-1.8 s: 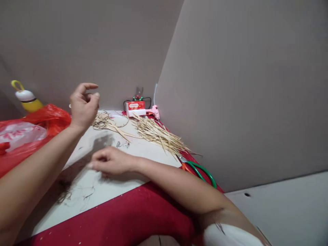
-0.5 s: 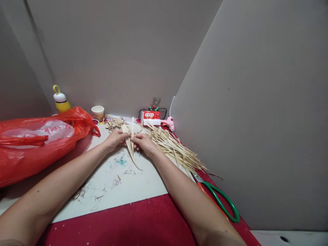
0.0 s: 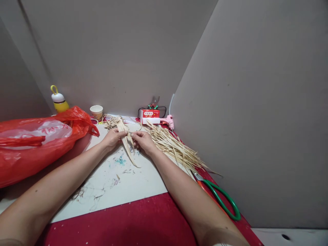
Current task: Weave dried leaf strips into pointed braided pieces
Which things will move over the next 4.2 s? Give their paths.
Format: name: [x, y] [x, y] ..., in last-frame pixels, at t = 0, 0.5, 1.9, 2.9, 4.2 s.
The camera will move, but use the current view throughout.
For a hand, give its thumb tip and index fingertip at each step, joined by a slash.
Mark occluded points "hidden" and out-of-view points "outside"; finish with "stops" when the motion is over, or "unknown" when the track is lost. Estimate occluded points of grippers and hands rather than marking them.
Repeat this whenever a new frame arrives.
wide dried leaf: [126, 142] [118, 148] [115, 149] stops
left hand: [130, 133]/[129, 133] [134, 139]/[130, 137] [133, 135]/[128, 135] [133, 138]/[126, 136] [134, 139]/[126, 139]

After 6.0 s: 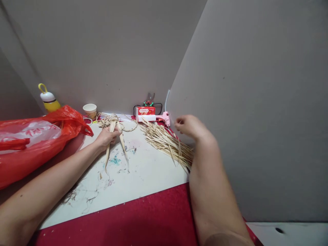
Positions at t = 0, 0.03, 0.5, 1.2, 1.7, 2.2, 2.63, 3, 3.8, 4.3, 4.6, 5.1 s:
wide dried leaf: [108, 147] [108, 147] [108, 149] [107, 153] [107, 155] [107, 151] [108, 150] [109, 147] [110, 150] stops
narrow dried leaf strip: [123, 144] [122, 144] [126, 147] [130, 147] [128, 142] [129, 144] [130, 146] [129, 131] [124, 141] [129, 149] [128, 147] [127, 150]
thin dried leaf sliver: hidden hidden hidden hidden hidden [170, 105] [176, 113] hidden hidden hidden hidden hidden
left hand: [124, 132]/[118, 132] [124, 132]/[118, 132] [127, 134]/[123, 134] [129, 138]/[123, 139] [127, 140]/[125, 140] [125, 135]/[121, 136] [126, 134]/[122, 136] [127, 133]/[122, 135] [127, 130]/[123, 135] [127, 134]/[124, 135] [128, 136]/[126, 137] [128, 137]/[126, 137]
right hand: [176, 126]/[176, 129] [173, 128]/[173, 130] [128, 133]/[130, 136] [128, 140]/[129, 142] [130, 137]/[131, 140] [166, 109]/[170, 111] [178, 121]/[179, 122] [131, 134]/[132, 134] [130, 133]/[130, 135] [126, 133]/[128, 135] [128, 135]/[129, 136] [126, 137]/[130, 137]

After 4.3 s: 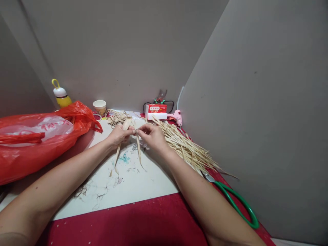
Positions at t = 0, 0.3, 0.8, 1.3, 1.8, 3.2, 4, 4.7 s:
narrow dried leaf strip: [139, 148] [138, 145] [138, 148] [138, 148] [138, 150] [138, 148] [189, 107] hidden
left hand: [138, 132]/[134, 133] [139, 134]/[136, 135] [139, 135]/[136, 135] [140, 136]/[135, 135] [140, 137]/[136, 137] [139, 137]/[137, 138] [131, 125]/[126, 124] [133, 127]/[129, 127]
right hand: [137, 131]/[138, 133] [138, 133]/[140, 134] [137, 135]/[141, 136] [137, 136]/[140, 137] [137, 138]/[141, 138] [138, 138]/[140, 139] [187, 106]/[191, 108] [191, 133]/[193, 133]

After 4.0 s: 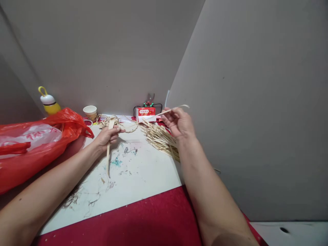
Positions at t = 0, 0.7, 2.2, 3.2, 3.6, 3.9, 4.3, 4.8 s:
wide dried leaf: [109, 146] [110, 146] [117, 151] [121, 150] [121, 152] [123, 151] [130, 148] [126, 150]
left hand: [121, 129]/[117, 129] [123, 131]/[119, 131] [123, 131]/[127, 133] [125, 135]/[123, 138] [124, 137]/[123, 139] [124, 137]/[122, 139] [125, 135]/[122, 138] [126, 135]/[122, 138]
right hand: [170, 109]/[174, 111] [177, 133]/[179, 134] [121, 135]/[125, 137] [124, 136]/[127, 138] [124, 138]/[127, 139] [126, 137]/[127, 140] [127, 133]/[129, 135] [127, 130]/[130, 133]

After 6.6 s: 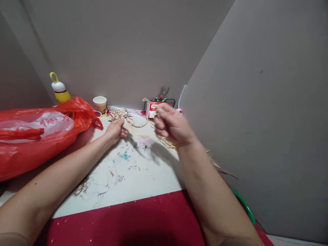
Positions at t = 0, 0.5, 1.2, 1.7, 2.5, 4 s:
wide dried leaf: [131, 133] [138, 135] [141, 143] [136, 140] stops
thin dried leaf sliver: [155, 113] [188, 122] hidden hidden hidden hidden
left hand: [126, 119]/[128, 122] [132, 125]/[133, 123] [141, 129]/[138, 129] [140, 130]/[135, 131] [139, 132]/[136, 134] [139, 129]/[132, 129]
right hand: [159, 109]/[160, 113] [190, 126]/[193, 128] [136, 132]/[141, 134] [137, 130]/[140, 131] [137, 132]/[140, 133] [183, 125]/[182, 125]

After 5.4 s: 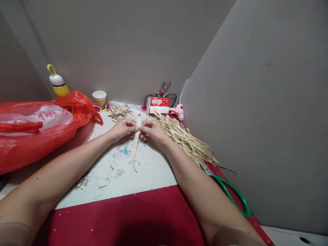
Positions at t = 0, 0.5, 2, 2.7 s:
wide dried leaf: [136, 139] [137, 138] [140, 136] [141, 144]
left hand: [140, 130]/[136, 131] [139, 125]/[135, 126] [138, 123]/[135, 124] [142, 130]/[137, 129]
right hand: [137, 128]/[142, 129] [141, 125]/[145, 125] [188, 122]/[186, 121] [137, 129]/[142, 130]

